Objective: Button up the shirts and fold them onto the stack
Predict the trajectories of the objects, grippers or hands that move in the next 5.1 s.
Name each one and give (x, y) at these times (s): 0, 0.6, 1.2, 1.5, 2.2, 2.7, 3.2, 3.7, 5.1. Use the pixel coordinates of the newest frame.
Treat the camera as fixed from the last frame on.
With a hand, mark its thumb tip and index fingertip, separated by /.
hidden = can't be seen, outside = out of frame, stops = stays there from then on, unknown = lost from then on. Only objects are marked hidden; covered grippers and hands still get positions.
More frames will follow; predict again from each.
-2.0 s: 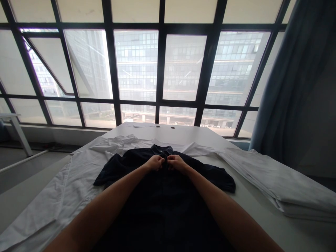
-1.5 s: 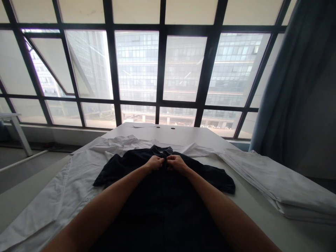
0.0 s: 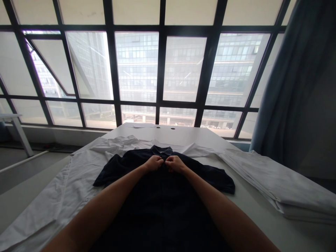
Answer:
left hand: (165, 161)/(162, 164) (165, 161)/(163, 163) (160, 161)/(164, 156) (160, 162)/(163, 156) (159, 158)/(159, 158) (161, 158)/(162, 159) (161, 156)/(161, 159) (162, 157)/(163, 158) (163, 161)/(164, 159)
right hand: (165, 163)/(165, 163) (165, 161)/(166, 164) (165, 164)/(165, 165) (166, 161)/(162, 155) (168, 158)/(165, 157) (167, 157)/(164, 157) (164, 160)/(162, 160) stops

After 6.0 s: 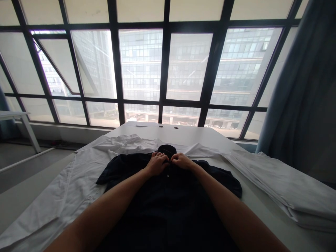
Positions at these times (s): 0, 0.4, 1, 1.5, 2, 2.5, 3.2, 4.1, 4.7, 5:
dark navy button-up shirt: (167, 195) (167, 195) (166, 191) (165, 191) (165, 191) (168, 179) (167, 192) (169, 199) (165, 199) (166, 189)
left hand: (168, 163)/(169, 162) (170, 164)/(170, 164) (158, 153)/(164, 146) (150, 155)/(148, 151) (147, 155)/(146, 154) (145, 131)/(144, 132) (124, 155)/(120, 156) (167, 162)/(165, 153) (152, 172)/(151, 163) (157, 156)/(157, 151)
right hand: (173, 162)/(170, 163) (176, 164)/(170, 164) (180, 150)/(177, 146) (185, 154)/(181, 144) (196, 162)/(195, 159) (200, 140)/(199, 139) (215, 168)/(218, 169) (192, 163)/(189, 152) (177, 187)/(175, 172) (176, 167)/(177, 159)

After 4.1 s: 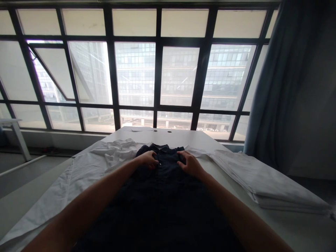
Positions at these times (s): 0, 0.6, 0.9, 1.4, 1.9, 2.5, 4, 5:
dark navy button-up shirt: (162, 196) (158, 197) (159, 188) (159, 188) (160, 189) (159, 195) (159, 195) (158, 205)
left hand: (159, 162)/(157, 154) (145, 172)/(145, 164) (150, 157)/(150, 153) (145, 153)/(143, 149) (141, 149)/(138, 150) (153, 165)/(150, 161) (134, 171)/(133, 165) (120, 191)/(112, 190)
right hand: (179, 162)/(177, 152) (166, 182)/(165, 170) (167, 166)/(168, 160) (170, 158)/(173, 153) (170, 170)/(173, 163) (170, 169)/(173, 164) (174, 172)/(179, 165) (195, 189)/(200, 192)

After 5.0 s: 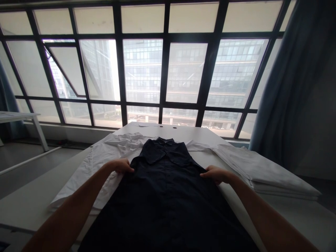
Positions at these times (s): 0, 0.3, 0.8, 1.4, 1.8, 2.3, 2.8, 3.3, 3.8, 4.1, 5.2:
dark navy button-up shirt: (165, 189) (167, 189) (175, 191) (178, 192) (179, 189) (169, 190) (169, 192) (168, 191) (169, 189) (167, 189) (165, 182)
left hand: (135, 173)/(128, 172) (130, 182)/(127, 182) (169, 194)/(156, 193) outside (165, 198)/(171, 188) (164, 181)/(169, 177) (166, 190)/(170, 178) (165, 189)/(169, 179) (161, 226)/(171, 198) (163, 251)/(172, 209) (180, 149)/(177, 148)
right hand: (198, 175)/(203, 177) (202, 178)/(206, 179) (201, 176)/(205, 175) (201, 179)/(203, 177) (202, 184)/(195, 170) (172, 194)/(167, 170) (168, 210)/(167, 197) (173, 225)/(164, 211) outside/(175, 240) (174, 249)/(172, 237) unknown

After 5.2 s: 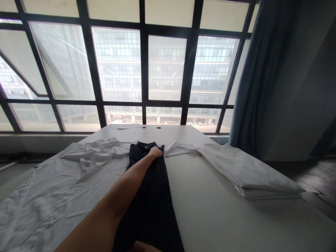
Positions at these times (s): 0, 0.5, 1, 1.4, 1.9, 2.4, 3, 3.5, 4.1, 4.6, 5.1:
dark navy button-up shirt: (148, 194) (151, 184) (144, 189) (142, 185) (138, 170) (142, 171) (143, 176) (142, 177) (142, 186) (142, 186) (140, 206)
left hand: (163, 154)/(159, 153) (164, 145)/(159, 149) (148, 147)/(148, 147) (131, 153)/(136, 150) (132, 146)/(135, 145) (134, 150)/(134, 147) (137, 148)/(135, 148) (140, 150)/(139, 145) (144, 153)/(141, 147) (135, 160)/(137, 153) (105, 218)/(127, 206)

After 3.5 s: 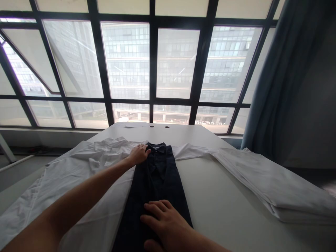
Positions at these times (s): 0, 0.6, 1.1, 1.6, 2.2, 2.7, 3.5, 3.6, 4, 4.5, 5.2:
dark navy button-up shirt: (156, 190) (156, 199) (156, 199) (154, 224) (148, 248) (157, 172) (156, 171) (156, 172) (163, 177) (166, 201) (166, 201)
left hand: (150, 152)/(148, 147) (153, 156)/(150, 149) (145, 164)/(146, 155) (115, 235)/(139, 221) outside (148, 153)/(144, 156) (141, 174)/(135, 175) (142, 181)/(136, 181) (144, 186)/(141, 170) (174, 236)/(171, 204) (152, 173)/(147, 164)
right hand: (144, 251)/(139, 220) outside/(138, 222) (148, 239)/(142, 216) (194, 215)/(178, 197) outside (168, 153)/(170, 158) (172, 178)/(179, 174) (171, 182)/(177, 178) (186, 186)/(187, 167) (170, 220)/(169, 194) (172, 169)/(175, 161)

